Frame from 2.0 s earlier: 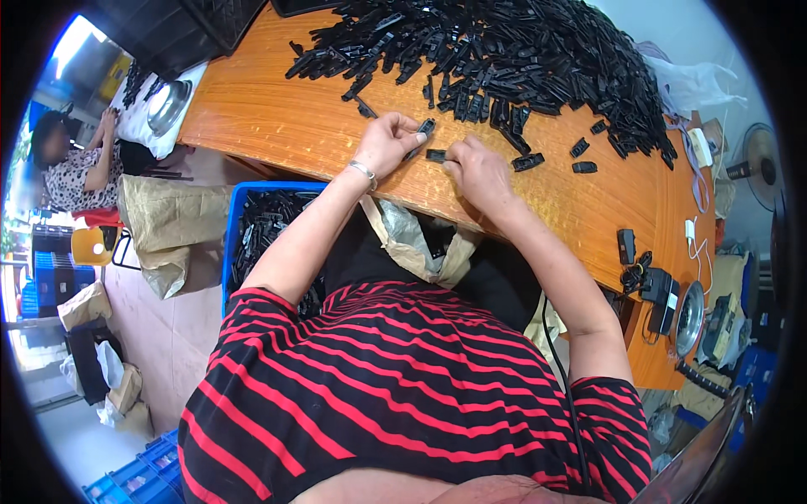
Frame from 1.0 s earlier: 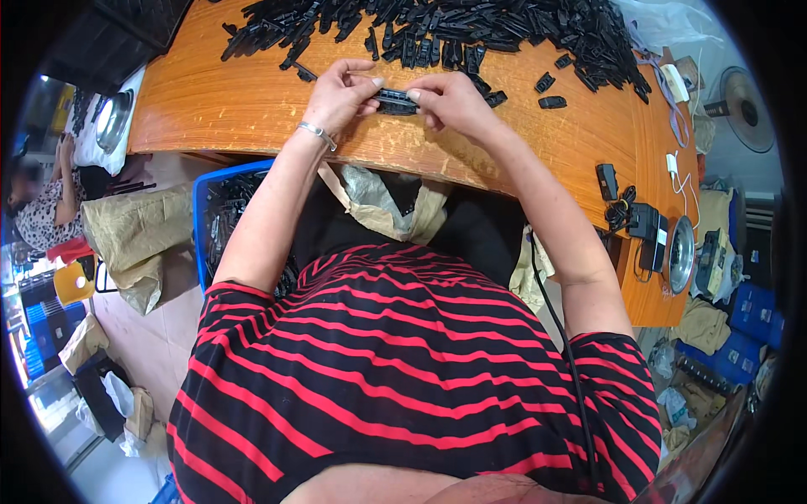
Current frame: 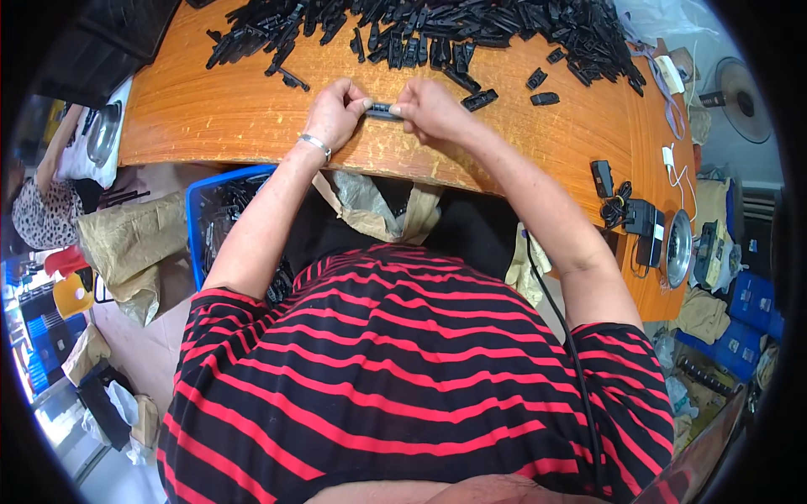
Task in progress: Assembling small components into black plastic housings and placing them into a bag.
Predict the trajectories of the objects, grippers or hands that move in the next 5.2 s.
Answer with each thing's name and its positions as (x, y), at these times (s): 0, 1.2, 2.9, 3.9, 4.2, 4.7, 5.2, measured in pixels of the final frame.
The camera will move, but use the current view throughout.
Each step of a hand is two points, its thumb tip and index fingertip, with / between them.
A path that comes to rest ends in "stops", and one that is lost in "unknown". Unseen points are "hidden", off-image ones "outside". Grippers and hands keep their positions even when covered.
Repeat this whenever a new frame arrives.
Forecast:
black plastic housing: hidden (393, 49) (361, 110) (364, 114) (363, 115) hidden hidden
black and silver clip insert: (294, 79) (322, 85) (358, 83) (362, 107) (360, 109) hidden hidden
left hand: (367, 101)/(359, 105) (321, 95)/(309, 87) (345, 72)/(337, 63) (351, 98)/(340, 103) (349, 100)/(335, 105) (340, 143)/(333, 148) (345, 84)/(338, 80)
right hand: (394, 108)/(405, 110) (392, 58)/(403, 46) (364, 92)/(362, 74) (369, 102)/(386, 104) (369, 106)/(385, 107) (387, 192)/(389, 185) (390, 135)/(400, 125)

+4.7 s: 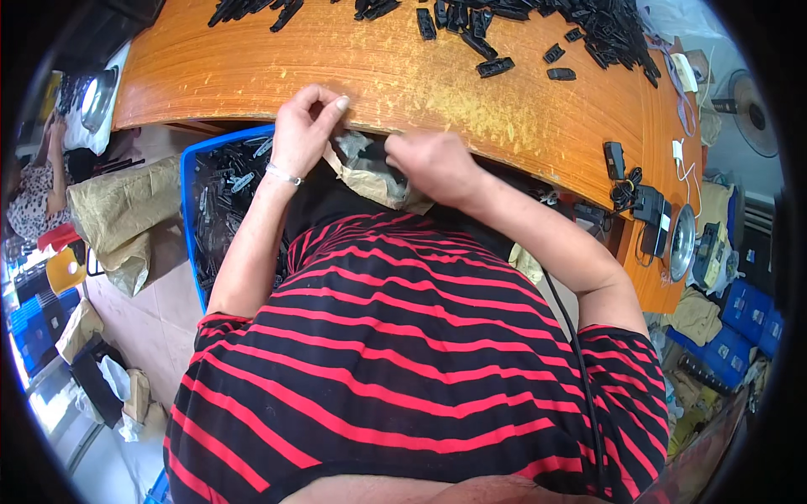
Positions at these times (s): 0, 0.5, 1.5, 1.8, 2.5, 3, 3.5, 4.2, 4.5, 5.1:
tan woven sack: (375, 174) (375, 174) (375, 174) (375, 174) (375, 174) (375, 174) (380, 170) (399, 178) (392, 182) (397, 199)
black plastic housing: (425, 23) (425, 23) (425, 23) (382, 73) (387, 72) (389, 148) hidden hidden hidden hidden
black and silver clip insert: hidden hidden (378, 47) (382, 64) (385, 66) (389, 145) hidden hidden hidden hidden
left hand: (349, 104)/(341, 109) (358, 45)/(350, 41) (356, 53)/(362, 44) (365, 55)/(363, 53) (372, 54)/(363, 56) (359, 113)/(351, 115) (355, 140)/(324, 124) (354, 142)/(350, 137) (339, 172)/(333, 160) (363, 178)/(365, 166)
right hand: (394, 158)/(398, 151) (401, 99)/(413, 91) (394, 35)/(398, 28) (397, 63)/(402, 67) (396, 67)/(410, 69) (407, 152)/(415, 141) (400, 144)/(406, 139) (454, 189)/(451, 183) (486, 193)/(486, 184) (410, 191)/(406, 193)

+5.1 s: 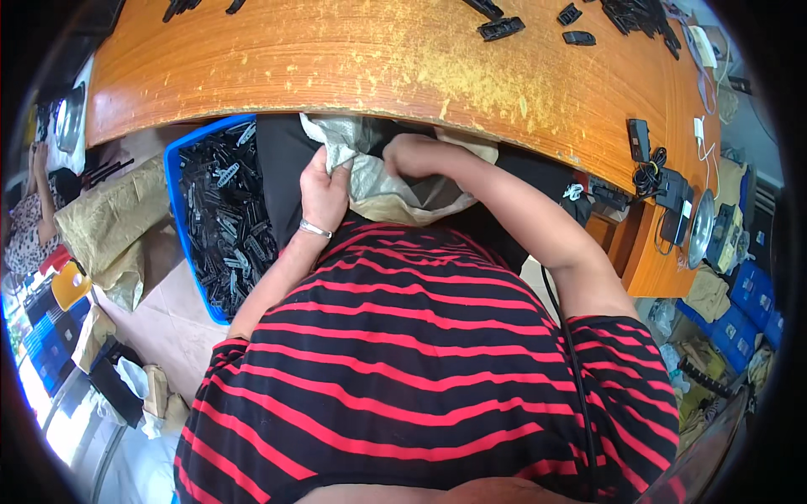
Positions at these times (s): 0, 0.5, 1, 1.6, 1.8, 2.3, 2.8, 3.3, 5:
tan woven sack: (393, 176) (395, 161) (394, 154) (383, 157) (377, 161) (396, 158) (402, 168) (392, 165) (381, 160)
black plastic housing: (579, 38) (579, 38) (579, 38) (579, 38) (579, 38) (579, 38) (579, 38) (579, 38) (387, 58)
left hand: (353, 156)/(354, 143) (333, 168)/(331, 154) (296, 130)/(294, 117) (293, 116)/(297, 102) (294, 124)/(298, 113) (288, 128)/(294, 119) (328, 150)/(334, 133) (361, 189)/(351, 186) outside
right hand: (409, 165)/(404, 167) (460, 88)/(470, 72) (440, 132)/(446, 116) (395, 189)/(396, 177) (388, 161)/(394, 148) (473, 119)/(470, 96) (425, 191)/(419, 185) (421, 192)/(412, 186) (403, 58)/(406, 42)

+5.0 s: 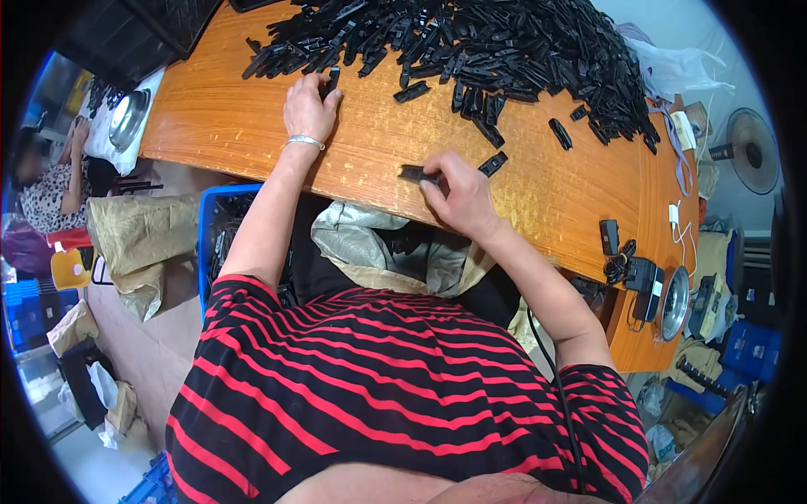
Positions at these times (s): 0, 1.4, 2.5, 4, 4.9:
black plastic housing: (419, 174) (392, 152) (388, 203) hidden hidden
black and silver clip insert: (329, 83) (393, 144) (388, 199) hidden hidden
black plastic housing: (492, 164) (492, 164) (492, 164) (420, 122) (409, 145)
left hand: (335, 89)/(326, 77) (383, 132)/(380, 133) (371, 158)/(357, 165) (368, 92)/(369, 67) (417, 143)/(400, 96)
right hand: (429, 175)/(434, 162) (402, 142)/(412, 146) (409, 200)/(421, 199) (427, 131)/(427, 116) (411, 119)/(411, 106)

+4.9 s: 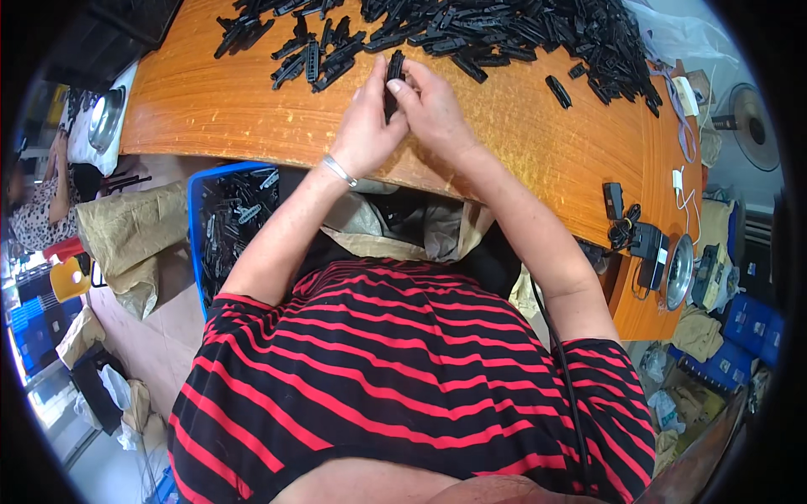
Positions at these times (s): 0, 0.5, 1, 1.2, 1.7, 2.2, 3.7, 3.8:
black plastic housing: (395, 106) (390, 120) (393, 121) (392, 122) (393, 123) (388, 214) hidden hidden
black and silver clip insert: (393, 78) (399, 104) (393, 112) (392, 115) (393, 117) (388, 212) hidden hidden
left hand: (404, 104)/(382, 56) (385, 86)/(383, 88) (383, 104)/(372, 109) (381, 105)/(369, 112) (383, 114)/(362, 113) (346, 79)/(336, 73) (385, 88)/(380, 88) (385, 88)/(380, 89)
right hand: (395, 79)/(394, 66) (402, 91)/(407, 99) (399, 104)/(411, 108) (398, 111)/(413, 114) (400, 113)/(421, 111) (404, 200)/(417, 194) (406, 98)/(414, 108) (406, 99)/(415, 109)

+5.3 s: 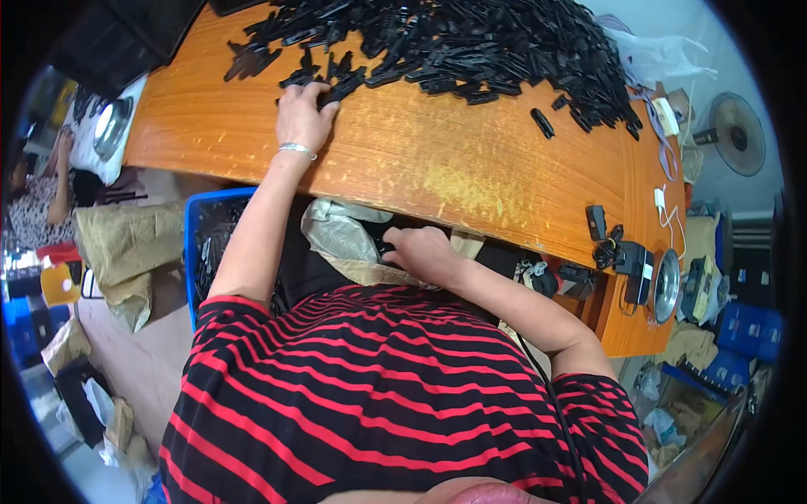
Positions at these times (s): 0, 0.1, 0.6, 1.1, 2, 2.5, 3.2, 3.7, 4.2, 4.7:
black plastic housing: hidden hidden (431, 87) (383, 156) (382, 156) (385, 158) (389, 162) hidden hidden hidden
black and silver clip insert: (335, 93) (342, 92) (311, 109) (349, 116) (385, 134) (385, 148) (389, 155) hidden hidden hidden
black plastic housing: hidden hidden hidden (416, 104) (416, 104) (416, 104) (416, 104) (416, 104) (415, 103) (389, 144)
left hand: (331, 101)/(323, 86) (325, 105)/(319, 92) (308, 114)/(303, 100) (342, 111)/(347, 102) (368, 119)/(362, 112) (372, 141)/(364, 143) (376, 148)/(362, 144) (360, 140)/(356, 146) (339, 104)/(330, 92) (355, 97)/(343, 91)
right hand: (388, 253)/(395, 238) (386, 232)/(390, 220) (440, 94)/(444, 81) (386, 144)/(395, 141) (401, 130)/(403, 129) (396, 143)/(406, 149) (399, 154)/(410, 157) (399, 251)/(409, 241) (424, 122)/(428, 113) (398, 150)/(404, 139)

